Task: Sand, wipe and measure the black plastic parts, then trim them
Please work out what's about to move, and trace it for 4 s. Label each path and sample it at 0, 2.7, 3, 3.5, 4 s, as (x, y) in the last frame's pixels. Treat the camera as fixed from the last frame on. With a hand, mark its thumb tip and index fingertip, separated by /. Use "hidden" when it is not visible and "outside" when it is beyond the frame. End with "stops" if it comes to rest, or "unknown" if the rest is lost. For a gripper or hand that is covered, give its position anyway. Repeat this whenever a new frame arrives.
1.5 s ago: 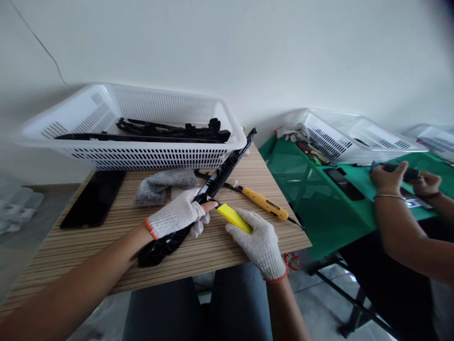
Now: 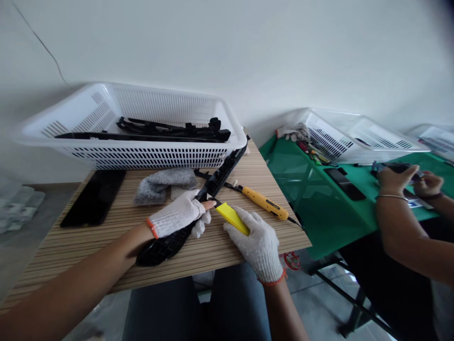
yellow utility knife: (232, 217) (232, 217) (233, 217) (234, 217) (242, 212)
left hand: (217, 202)/(210, 205) (220, 201)/(210, 209) (220, 203)/(214, 203) (221, 204)/(211, 203) (223, 211)/(212, 200)
right hand: (228, 224)/(229, 208) (228, 224)/(232, 209) (228, 224)/(233, 217) (231, 222)/(233, 206) (241, 216)/(238, 226)

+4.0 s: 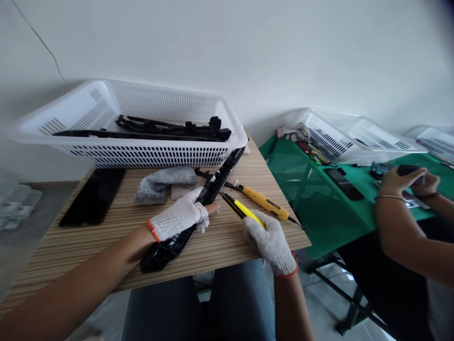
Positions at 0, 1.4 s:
long black plastic part: (198, 207) (206, 202)

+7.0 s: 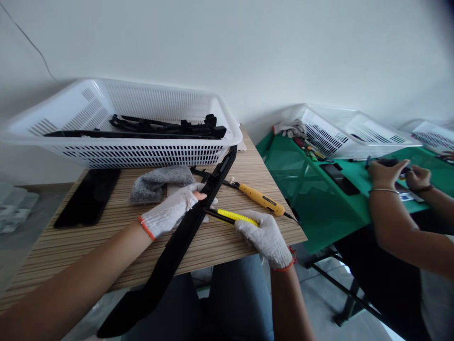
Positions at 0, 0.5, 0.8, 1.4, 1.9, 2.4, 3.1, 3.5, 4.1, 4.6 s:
long black plastic part: (180, 239) (176, 241) (175, 243) (176, 247) (173, 249) (188, 253) (191, 254) (185, 253) (180, 260) (180, 262)
yellow utility knife: (233, 218) (239, 211) (240, 214) (237, 212) (239, 216) (241, 215) (245, 210) (251, 203) (250, 203) (238, 220)
left hand: (216, 197)/(212, 195) (216, 193)/(211, 198) (214, 189)/(213, 196) (206, 189)/(213, 191) (204, 184)/(209, 173) (206, 207)/(220, 190) (195, 207)/(211, 197) (193, 202)/(211, 196) (203, 218)/(209, 186) (207, 175)/(209, 191)
right hand: (234, 220)/(230, 219) (237, 218)/(230, 215) (239, 218)/(231, 216) (235, 220)/(229, 216) (239, 221)/(232, 217) (240, 219)/(246, 230) (247, 214)/(250, 227) (257, 206)/(256, 225) (255, 208)/(255, 225) (238, 225)/(230, 223)

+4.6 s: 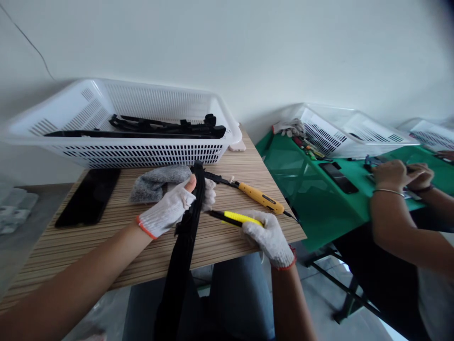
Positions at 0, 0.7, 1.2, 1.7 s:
long black plastic part: (181, 260) (182, 261) (181, 271) hidden
yellow utility knife: (238, 219) (231, 220) (226, 225) (230, 223)
right hand: (238, 224)/(230, 221) (228, 225)/(223, 219) (226, 227)/(221, 222) (229, 228)/(225, 229)

